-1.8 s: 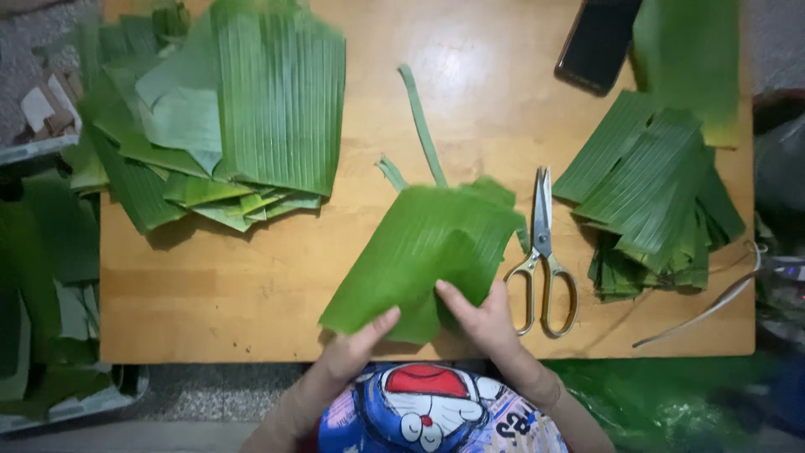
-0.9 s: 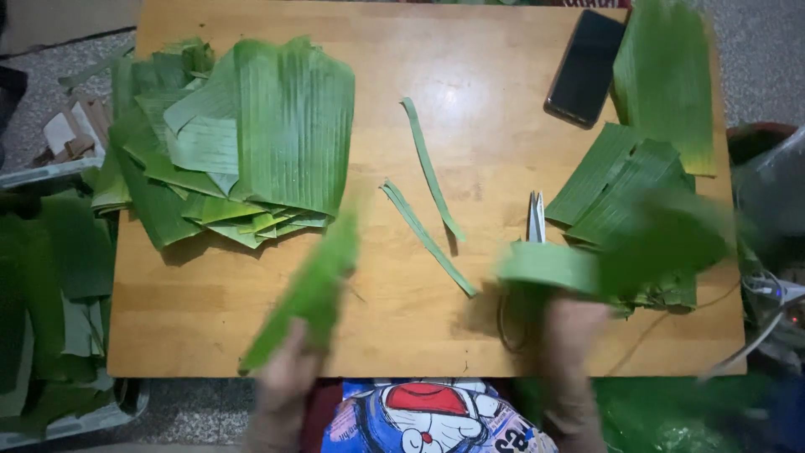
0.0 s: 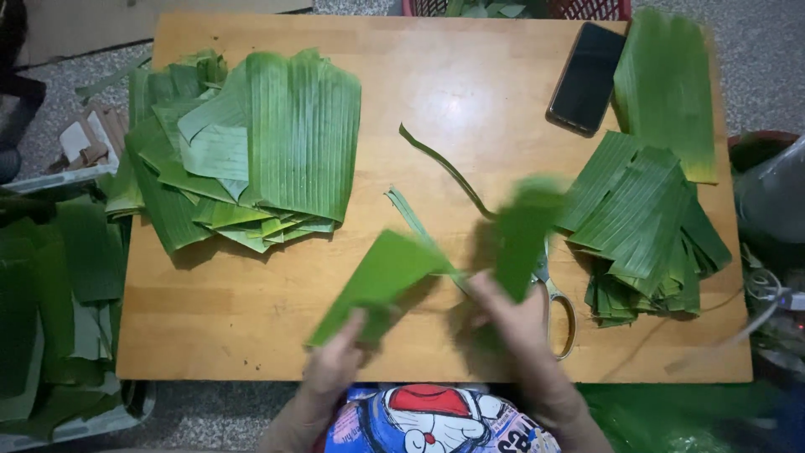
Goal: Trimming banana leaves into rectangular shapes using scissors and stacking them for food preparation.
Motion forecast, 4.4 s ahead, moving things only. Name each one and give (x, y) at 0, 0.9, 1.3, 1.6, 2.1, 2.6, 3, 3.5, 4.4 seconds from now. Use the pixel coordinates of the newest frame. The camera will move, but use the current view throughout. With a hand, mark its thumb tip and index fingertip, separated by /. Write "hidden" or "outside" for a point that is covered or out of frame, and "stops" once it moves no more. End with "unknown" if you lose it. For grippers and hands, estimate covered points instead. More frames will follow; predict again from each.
bundle of banana leaf strips: (522, 245) (487, 259) (485, 265) (502, 260) (577, 250) (475, 216) (488, 231) (449, 253) (460, 279)
bright green banana leaf piece: (375, 287) (399, 296) (382, 285) (376, 282) (335, 272) (426, 298) (428, 287) (417, 302) (442, 297)
left hand: (359, 319)/(375, 303) (338, 340)/(379, 316) (365, 326)/(377, 310) (364, 326)/(375, 309) (330, 316)/(335, 292) (399, 333)/(405, 335) (405, 337)/(406, 349) (397, 316)/(393, 339) (405, 319)/(410, 327)
right hand: (475, 284)/(483, 278) (447, 323)/(450, 294) (454, 320)/(453, 313) (469, 312)/(469, 309) (524, 278)/(519, 277) (443, 323)/(445, 306) (444, 317)/(448, 319) (460, 294)/(442, 298) (441, 321)/(442, 312)

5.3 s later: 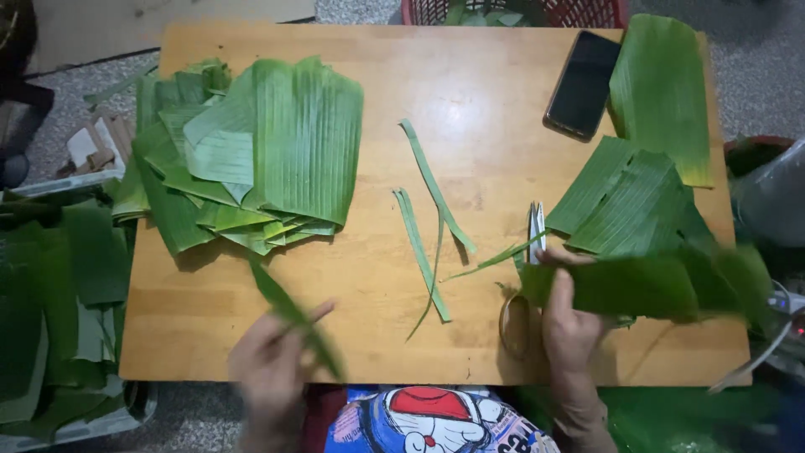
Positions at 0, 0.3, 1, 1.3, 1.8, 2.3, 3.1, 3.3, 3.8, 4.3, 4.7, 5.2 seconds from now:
bundle of banana leaf strips: (642, 287) (605, 243) (604, 241) (604, 241) (563, 258) (529, 216) (525, 251) (524, 259) (521, 281) (470, 290) (469, 283) (602, 260)
large ribbed banana leaf piece: (307, 141) (307, 141) (314, 142) (311, 146) (387, 207) (459, 258) (457, 275) (462, 280) (268, 344) hidden hidden hidden
wide green leaf strip: (296, 317) (418, 272) stops
left hand: (312, 334)/(322, 322) (311, 202)/(273, 183) (285, 180)/(271, 181) (301, 181)/(259, 178) (321, 264)/(315, 244) (390, 300)/(392, 278) (429, 329)/(430, 291) (428, 324)/(432, 310) (399, 351)/(412, 344) (430, 330)/(430, 343) (431, 345)/(428, 342) (319, 258)/(298, 247)
right hand: (549, 273)/(549, 255) (517, 269)/(519, 257) (524, 267)/(523, 258) (519, 268)/(523, 258) (519, 273)/(508, 263) (459, 311)/(463, 292) (499, 293)/(469, 282) (458, 320)/(465, 299) (495, 289)/(484, 275) (455, 333)/(450, 316) (453, 326)/(452, 321) (514, 268)/(529, 255)

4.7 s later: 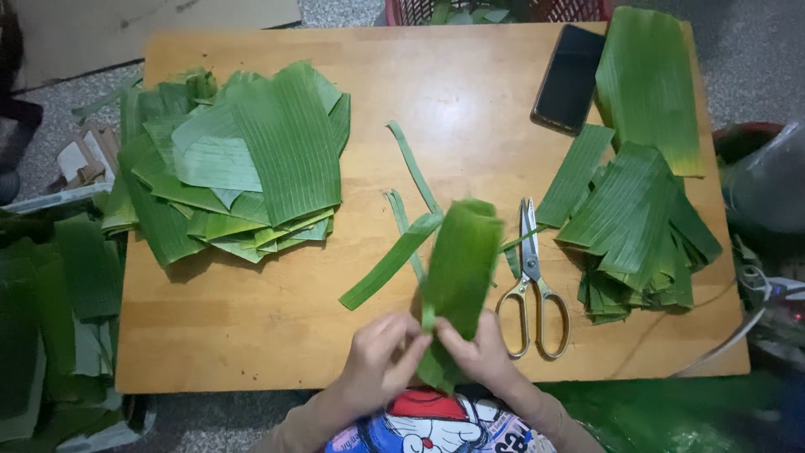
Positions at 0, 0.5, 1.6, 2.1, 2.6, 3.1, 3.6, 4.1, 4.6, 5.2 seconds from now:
bundle of banana leaf strips: (459, 279) (590, 252) hidden hidden (494, 273) (465, 273) (609, 298) (433, 295) (387, 309) (383, 311)
broad green banana leaf piece: (291, 145) (291, 145) (451, 253) (454, 265) (294, 366) hidden hidden hidden hidden hidden
narrow green leaf strip: hidden (331, 273) (369, 227) stops
curved green leaf strip: hidden hidden hidden hidden hidden hidden (324, 247) (434, 195) stops
left hand: (421, 342)/(417, 339) (309, 259)/(287, 248) (387, 305)/(378, 301) (397, 316)/(404, 301) (358, 450)/(358, 443) (425, 326)/(411, 343) (337, 281)/(341, 274) (459, 304)/(473, 293) (407, 284)/(424, 288) (398, 271)/(413, 287)
right hand: (445, 323)/(444, 318) (503, 264)/(518, 250) (490, 273)/(469, 248) (454, 311)/(464, 288) (472, 292)/(459, 281) (442, 323)/(451, 300) (502, 281)/(510, 265) (420, 371)/(405, 367) (532, 319)/(556, 277) (529, 318)/(551, 269)

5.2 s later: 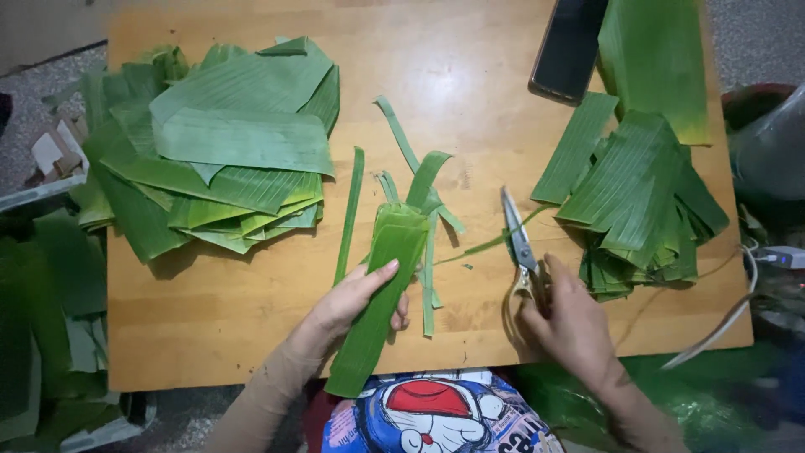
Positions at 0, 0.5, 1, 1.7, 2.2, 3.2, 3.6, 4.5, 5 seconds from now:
gold-handled scissors: (526, 262) (501, 325) (477, 323) (476, 296) (480, 305) (506, 332) (491, 300) hidden hidden
bundle of banana leaf strips: (379, 299) (375, 308) (375, 330) (350, 316) (605, 212) (584, 214) stops
long thin leaf strip: (401, 138) (401, 138) (401, 138) (401, 138) (401, 138) (407, 110) outside hidden hidden
narrow green leaf strip: (351, 214) (351, 214) (351, 214) (351, 214) (351, 214) (447, 125) outside hidden hidden
curved green leaf strip: (425, 179) (425, 179) (425, 179) (425, 179) (425, 179) (449, 152) outside (478, 14) hidden
clump of leaf end offcuts: hidden hidden hidden (440, 233) (440, 233) (462, 204) (494, 8) hidden hidden
thin leaf sliver: (491, 242) (491, 242) (491, 242) (491, 242) (491, 242) (514, 289) (503, 249) (554, 279) (554, 279)
left hand: (393, 263)/(408, 278) (396, 278)/(410, 294) (413, 302)/(419, 324) (335, 275)/(372, 282) (402, 287)/(362, 226) (444, 231)/(459, 186) (467, 32)/outside (497, 147)/(495, 145) (512, 115)/(510, 114)
right hand: (528, 307)/(551, 256) (520, 371)/(492, 330) (475, 353)/(479, 339) (486, 338)/(485, 291) (578, 263)/(628, 224) (546, 378)/(560, 368) (510, 331)/(519, 342) unknown

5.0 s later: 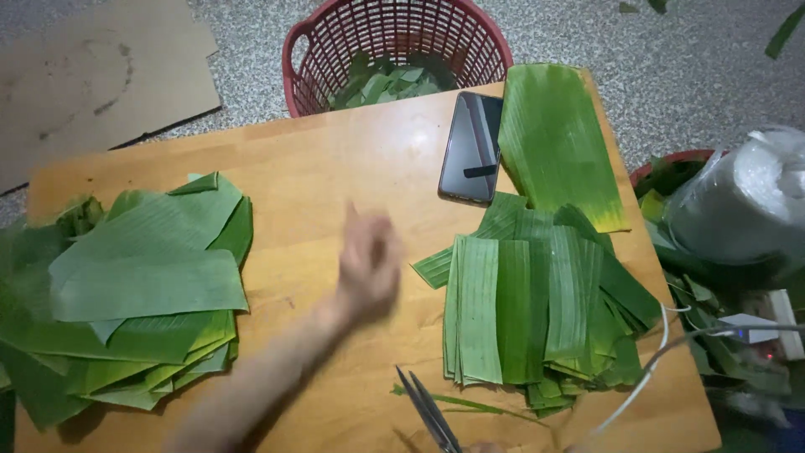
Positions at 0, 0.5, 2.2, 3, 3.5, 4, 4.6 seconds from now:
gold-handled scissors: hidden (433, 415) (344, 418) stops
pale rectangular banana leaf piece: (148, 286) (148, 286) (132, 279) (247, 368) (317, 375) (321, 374) (420, 343)
thin leaf sliver: (468, 404) (353, 261) (305, 239) stops
left hand: (398, 239)/(396, 238) (320, 259)/(299, 241) (128, 311)/(133, 312) (211, 390)/(215, 381) (301, 414)/(305, 409) (283, 410)/(295, 430) outside

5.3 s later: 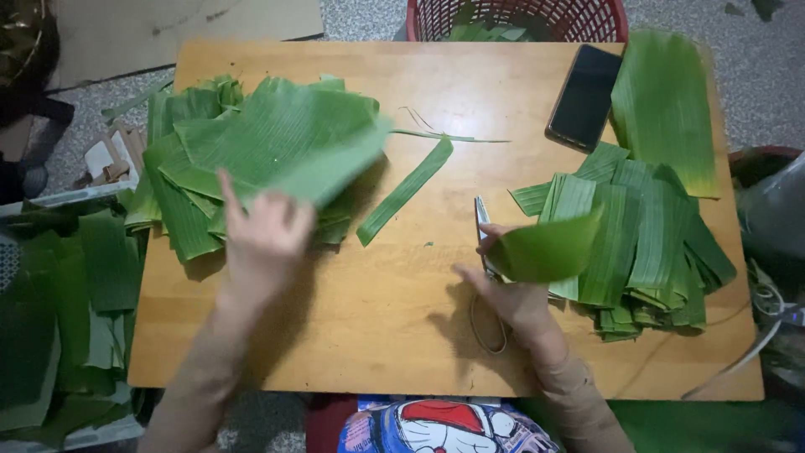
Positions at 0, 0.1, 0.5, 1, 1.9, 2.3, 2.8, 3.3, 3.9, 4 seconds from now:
pale rectangular banana leaf piece: (547, 248) (470, 299) (506, 238) (493, 242) (525, 235) (485, 228) hidden hidden hidden hidden
pale tapered banana leaf piece: (324, 170) (367, 237) (419, 244) (434, 238) (448, 235) (445, 268) (460, 250) (636, 247) (624, 224) (620, 226)
slender bent leaf strip: hidden hidden hidden hidden hidden hidden hidden (366, 341) (357, 218) (357, 218)
left hand: (295, 200)/(301, 207) (340, 260)/(343, 259) (377, 252)/(347, 214) (411, 275)/(402, 260) (418, 316)/(410, 321) (429, 318)/(426, 297) (423, 298)/(420, 296) (368, 320)/(362, 307) (256, 180)/(203, 147) (246, 174)/(206, 150)
right hand: (454, 269)/(481, 227) (441, 276)/(460, 229) (445, 299)/(449, 273) (439, 296)/(443, 258) (449, 285)/(458, 258) (465, 271)/(450, 267) (436, 298)/(440, 274) (560, 268)/(570, 259) (561, 230)/(563, 219) (553, 232)/(554, 221)

